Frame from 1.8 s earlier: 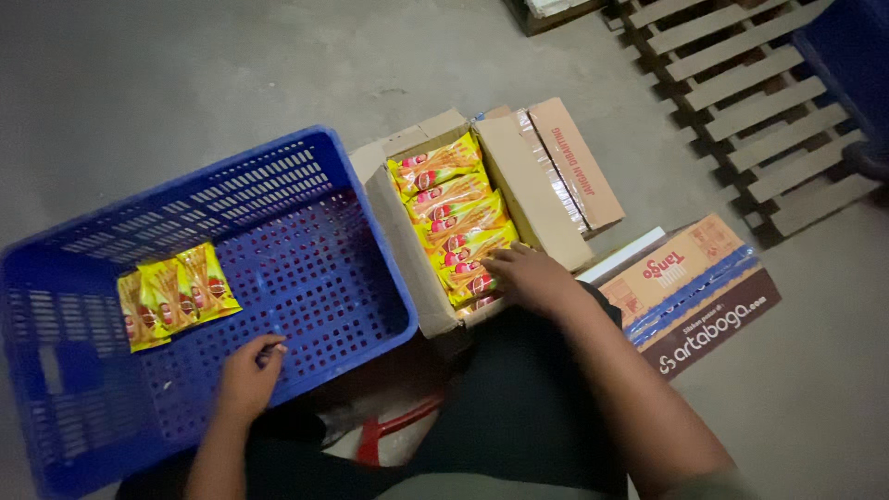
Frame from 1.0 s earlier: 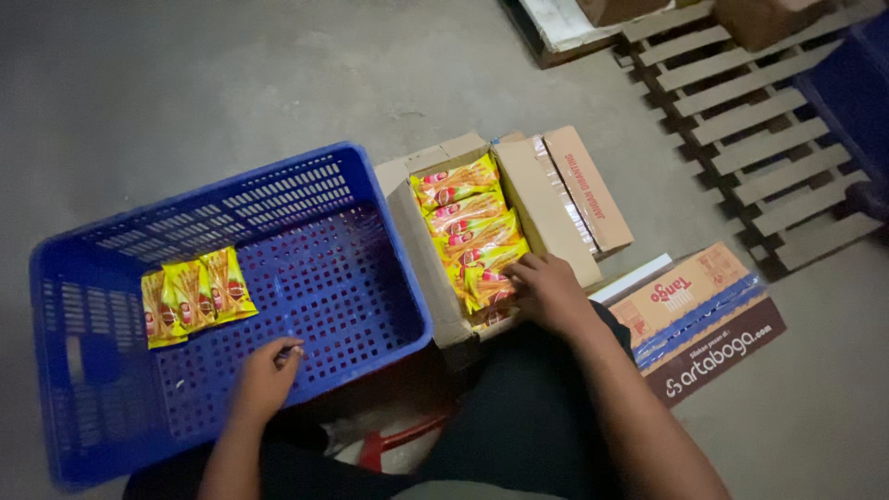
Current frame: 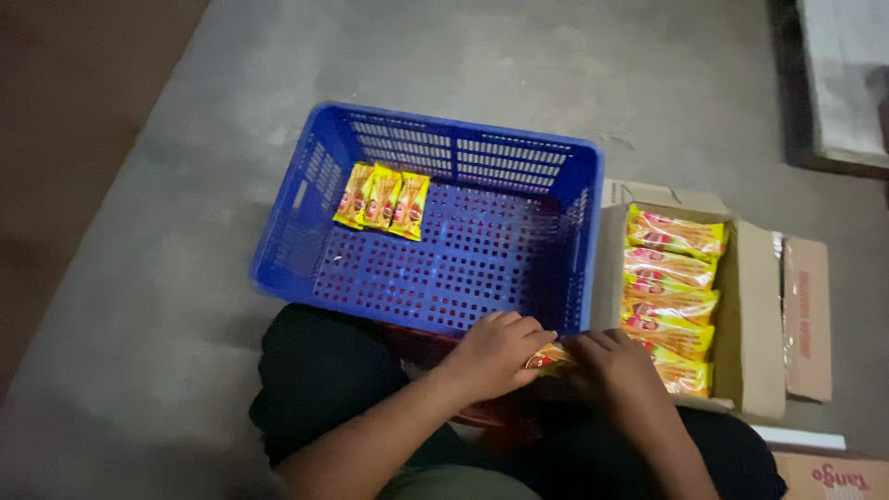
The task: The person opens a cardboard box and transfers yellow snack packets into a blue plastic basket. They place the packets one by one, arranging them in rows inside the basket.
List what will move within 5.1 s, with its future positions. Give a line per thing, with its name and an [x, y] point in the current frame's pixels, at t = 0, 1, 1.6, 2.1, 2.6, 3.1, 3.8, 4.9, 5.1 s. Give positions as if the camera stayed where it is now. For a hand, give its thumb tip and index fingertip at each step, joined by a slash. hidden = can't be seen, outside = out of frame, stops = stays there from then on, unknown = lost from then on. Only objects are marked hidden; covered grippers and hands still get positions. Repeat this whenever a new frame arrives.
yellow snack packet: [551, 357] [439, 190] [438, 201] [438, 199] [438, 197] [438, 198] [435, 207] stops
left hand: [538, 372]/[555, 337] [433, 204]/[424, 193] [441, 214]/[425, 207] [460, 224]/[447, 193] [449, 205]/[438, 183] [440, 206]/[430, 184] [459, 221]/[447, 211] [469, 305]/[464, 309] [467, 299]/[462, 308]
right hand: [570, 379]/[563, 349] [529, 330]/[527, 316] [535, 334]/[535, 326] [533, 331]/[535, 328] [534, 332]/[536, 328] [539, 339]/[539, 324] [531, 327]/[532, 312] [626, 304]/[620, 295] [685, 277]/[689, 264]

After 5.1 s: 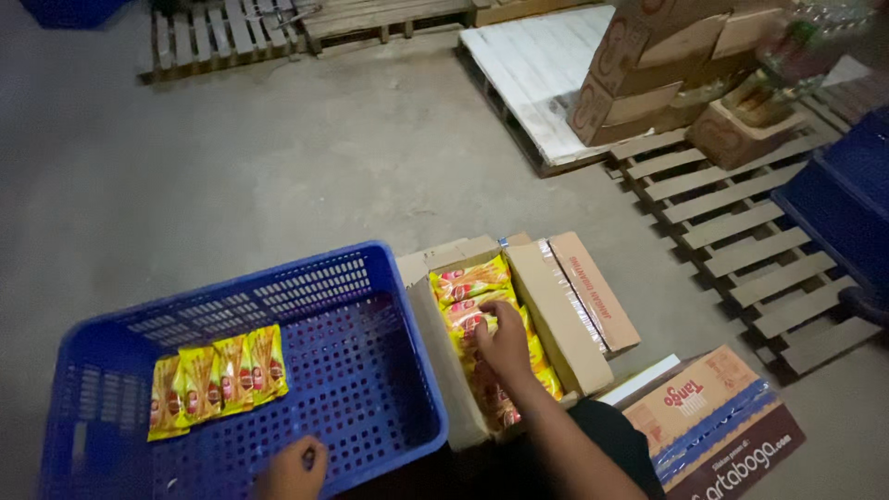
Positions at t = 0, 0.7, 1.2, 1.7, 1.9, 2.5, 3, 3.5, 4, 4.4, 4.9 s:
yellow snack packet: [471, 281] [469, 281] [476, 282] [413, 388] [375, 436] [313, 432] [261, 379] [292, 345] [297, 342] stops
left hand: [323, 447]/[322, 459] [322, 440]/[318, 458] [322, 440]/[320, 456] [344, 459]/[330, 425] [369, 495]/[336, 426] [287, 486]/[274, 455] [258, 409]/[245, 404] [299, 359]/[279, 364] [314, 361]/[290, 342] [326, 361]/[301, 339] [303, 348]/[279, 332]
right hand: [482, 321]/[479, 310] [476, 298]/[472, 268] [497, 301]/[493, 285] [444, 407]/[428, 384] [403, 442]/[385, 415] [375, 435]/[346, 407] [387, 413]/[379, 396] [393, 401]/[396, 384] stops

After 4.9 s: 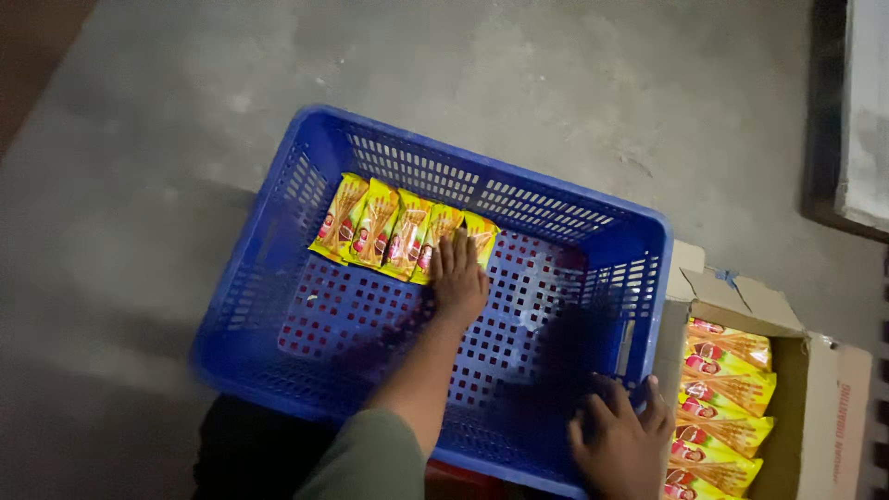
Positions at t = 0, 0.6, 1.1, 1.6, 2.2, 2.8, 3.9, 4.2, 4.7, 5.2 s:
left hand: [483, 269]/[470, 235] [474, 268]/[458, 234] [473, 262]/[461, 232] [456, 254]/[418, 225] [445, 242]/[393, 219] [516, 322]/[508, 304] [542, 463]/[538, 454] [541, 460]/[538, 454] [549, 467]/[543, 457] [549, 468]/[544, 457]
right hand: [575, 420]/[584, 406] [576, 420]/[586, 404] [575, 420]/[585, 404] [574, 420]/[584, 402] [574, 419]/[584, 400] [578, 425]/[589, 410] outside outside/[736, 483] outside/[729, 467] outside/[726, 484]

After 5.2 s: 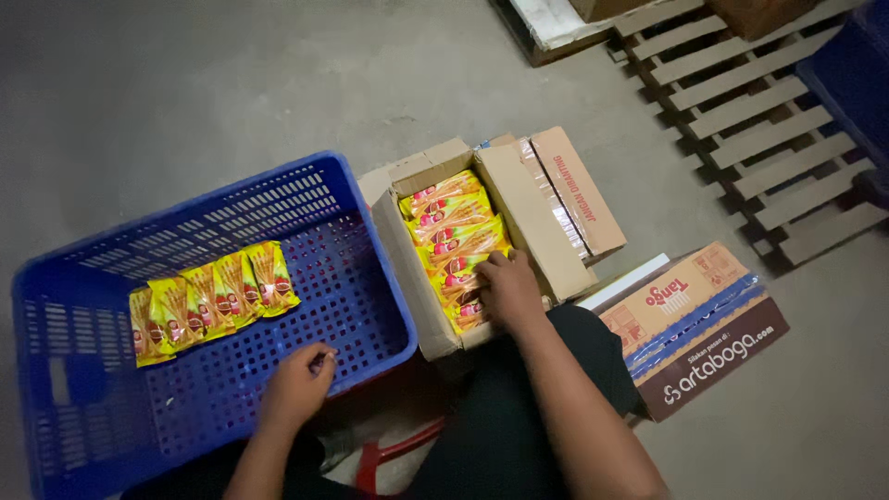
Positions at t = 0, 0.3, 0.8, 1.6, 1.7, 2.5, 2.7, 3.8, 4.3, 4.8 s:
yellow snack packet: [471, 268] [472, 261] [433, 306] [315, 344] [287, 325] [284, 255] [288, 256] [293, 257] [292, 258] [286, 259]
left hand: [331, 358]/[335, 355] [328, 361]/[334, 359] [343, 358]/[341, 343] [302, 371]/[292, 353] [272, 366]/[259, 346] [287, 266]/[280, 254] [297, 272]/[289, 263] [307, 277]/[292, 251] [301, 271]/[285, 250] [298, 266]/[281, 244]
right hand: [486, 291]/[479, 275] [492, 281]/[493, 255] [465, 314]/[458, 307] [345, 343]/[319, 322] [343, 321]/[324, 306] [342, 321]/[342, 310] stops

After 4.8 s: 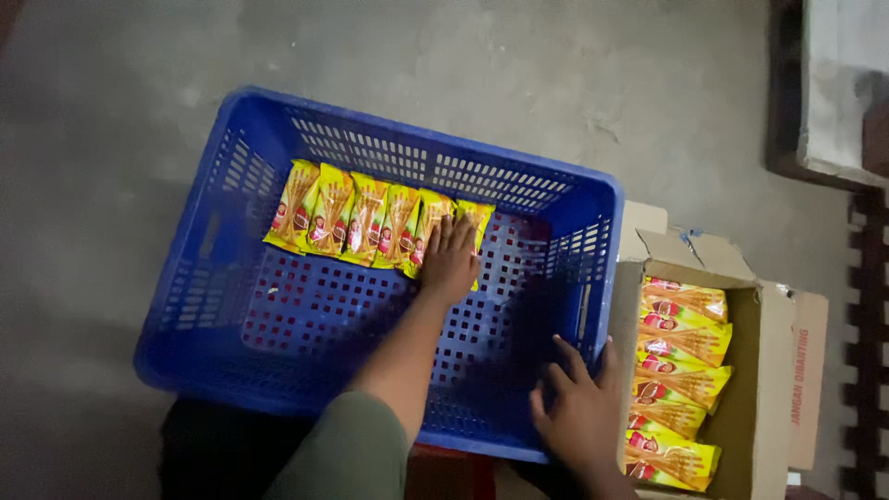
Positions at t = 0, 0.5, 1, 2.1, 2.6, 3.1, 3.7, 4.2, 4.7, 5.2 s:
yellow snack packet: [682, 376] [682, 376] [682, 376] [682, 376] [682, 376] [688, 389] [718, 428] [632, 499] [560, 473] [459, 307]
left hand: [481, 257]/[477, 223] [482, 267]/[482, 233] [490, 274]/[490, 238] [494, 428]/[493, 419] [486, 412]/[484, 406] [486, 407]/[483, 406] [487, 414]/[482, 412] outside [506, 486]/[536, 464] [451, 340]/[444, 315]
right hand: [538, 389]/[543, 379] [539, 386]/[544, 380] [537, 390]/[545, 380] [701, 449]/[711, 436] [675, 422]/[720, 373] [705, 415]/[713, 395] [734, 483]/[762, 455] outside/[657, 488] outside/[585, 464] [553, 404]/[563, 373]

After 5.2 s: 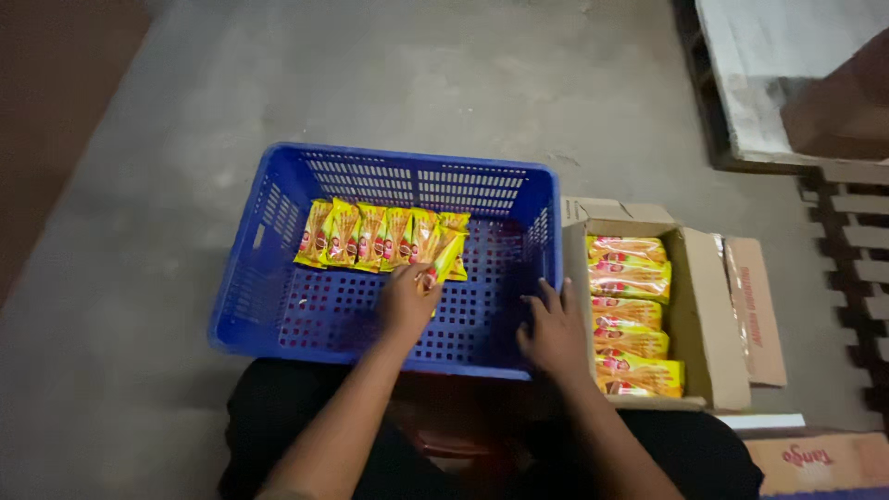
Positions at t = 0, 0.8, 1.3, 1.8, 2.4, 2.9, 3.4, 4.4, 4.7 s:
yellow snack packet: [440, 261] [474, 233] [477, 238] [476, 243] stops
left hand: [437, 286]/[430, 268] [487, 249]/[477, 242] [493, 253]/[483, 233] [486, 247]/[480, 225] [480, 246]/[470, 224] [481, 244]/[471, 222] [470, 294]/[460, 271] [482, 337]/[481, 339] [485, 333]/[483, 337]
right hand: [524, 326]/[526, 299] [516, 313]/[520, 305] [515, 310]/[519, 303] [515, 309]/[519, 304] [515, 311]/[519, 304] [516, 309]/[521, 303] [519, 317]/[524, 311] [600, 353]/[597, 333] [629, 393]/[625, 378]

